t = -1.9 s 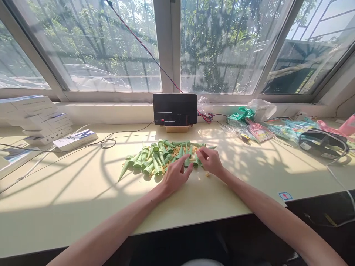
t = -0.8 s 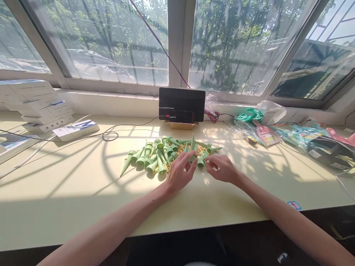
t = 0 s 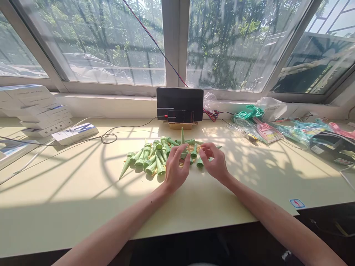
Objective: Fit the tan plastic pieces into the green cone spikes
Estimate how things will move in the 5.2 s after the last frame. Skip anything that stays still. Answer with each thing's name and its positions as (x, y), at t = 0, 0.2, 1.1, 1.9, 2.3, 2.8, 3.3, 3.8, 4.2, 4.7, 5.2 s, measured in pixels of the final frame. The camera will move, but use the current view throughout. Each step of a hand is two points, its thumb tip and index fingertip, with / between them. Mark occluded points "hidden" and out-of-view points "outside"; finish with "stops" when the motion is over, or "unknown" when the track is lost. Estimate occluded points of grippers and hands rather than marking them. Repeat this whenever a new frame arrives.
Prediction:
green cone spike: (183, 142) (188, 146) (196, 173) (194, 167) (194, 167) (194, 167) (194, 167) (194, 167) (194, 167) (192, 163) (192, 157)
small tan plastic piece: (201, 149) (200, 148) (202, 145) (197, 148) (191, 153) (190, 155) (191, 154) (195, 150) (197, 150) stops
left hand: (189, 155)/(189, 145) (192, 156)/(189, 145) (200, 177)/(199, 178) (190, 157)/(191, 153) (190, 155)/(190, 158) (190, 157)/(190, 160) (189, 156)/(190, 160) (190, 158)/(188, 157) (198, 170)/(196, 169) (196, 167)/(196, 164) (194, 162)/(193, 160)
right hand: (201, 150)/(201, 149) (200, 150)/(200, 150) (203, 146)/(202, 148) (198, 150)/(197, 148) (193, 157)/(192, 153) (193, 157)/(191, 157) (192, 158)/(190, 157) (196, 152)/(195, 152) (196, 152)/(196, 153) (200, 150)/(195, 148) (199, 152)/(195, 150)

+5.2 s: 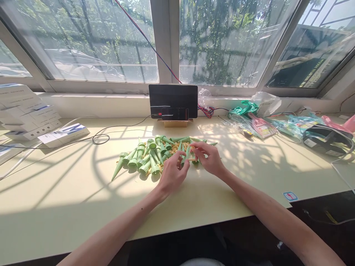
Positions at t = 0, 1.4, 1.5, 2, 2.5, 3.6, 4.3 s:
green cone spike: (186, 155) (181, 144) (181, 144) (182, 144) (179, 147) stops
small tan plastic piece: (192, 149) (190, 149) (190, 149) (190, 149) (188, 151) stops
left hand: (189, 160)/(188, 159) (183, 150)/(181, 146) (184, 151)/(182, 146) (187, 153)/(185, 149) (188, 153)/(187, 153) (188, 153)/(186, 156) (189, 153)/(187, 156)
right hand: (193, 150)/(189, 148) (192, 150)/(189, 149) (191, 150)/(189, 149) (191, 151)/(190, 149) (190, 153)/(189, 152) (189, 155)/(189, 156) (190, 153)/(192, 159)

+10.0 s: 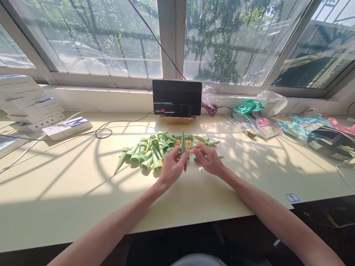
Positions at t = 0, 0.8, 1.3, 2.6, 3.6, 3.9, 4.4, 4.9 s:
left hand: (192, 151)/(189, 156) (192, 151)/(189, 155) (192, 151)/(189, 156) (191, 150)/(189, 155) (191, 151)/(188, 156) (192, 152)/(189, 157) (190, 150)/(188, 153) (189, 151)/(186, 145)

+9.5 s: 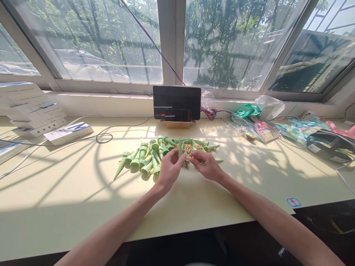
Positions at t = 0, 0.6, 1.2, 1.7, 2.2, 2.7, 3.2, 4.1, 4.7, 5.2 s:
green cone spike: (180, 150) (179, 151) (181, 151) (181, 150) (182, 152) (179, 149) (181, 153) (182, 160) (181, 150) (181, 151)
left hand: (189, 155)/(187, 152) (187, 154)/(186, 153) (190, 155)/(188, 154) (190, 154)/(187, 152) (188, 155)/(188, 152) (188, 152)/(185, 152) (189, 156)/(187, 153) (187, 162)/(187, 158) (190, 154)/(187, 152) (189, 154)/(188, 153)
right hand: (189, 159)/(189, 161) (189, 160)/(188, 161) (189, 160)/(191, 163) (190, 160)/(191, 159) (192, 155)/(196, 164) (191, 159)/(190, 159) stops

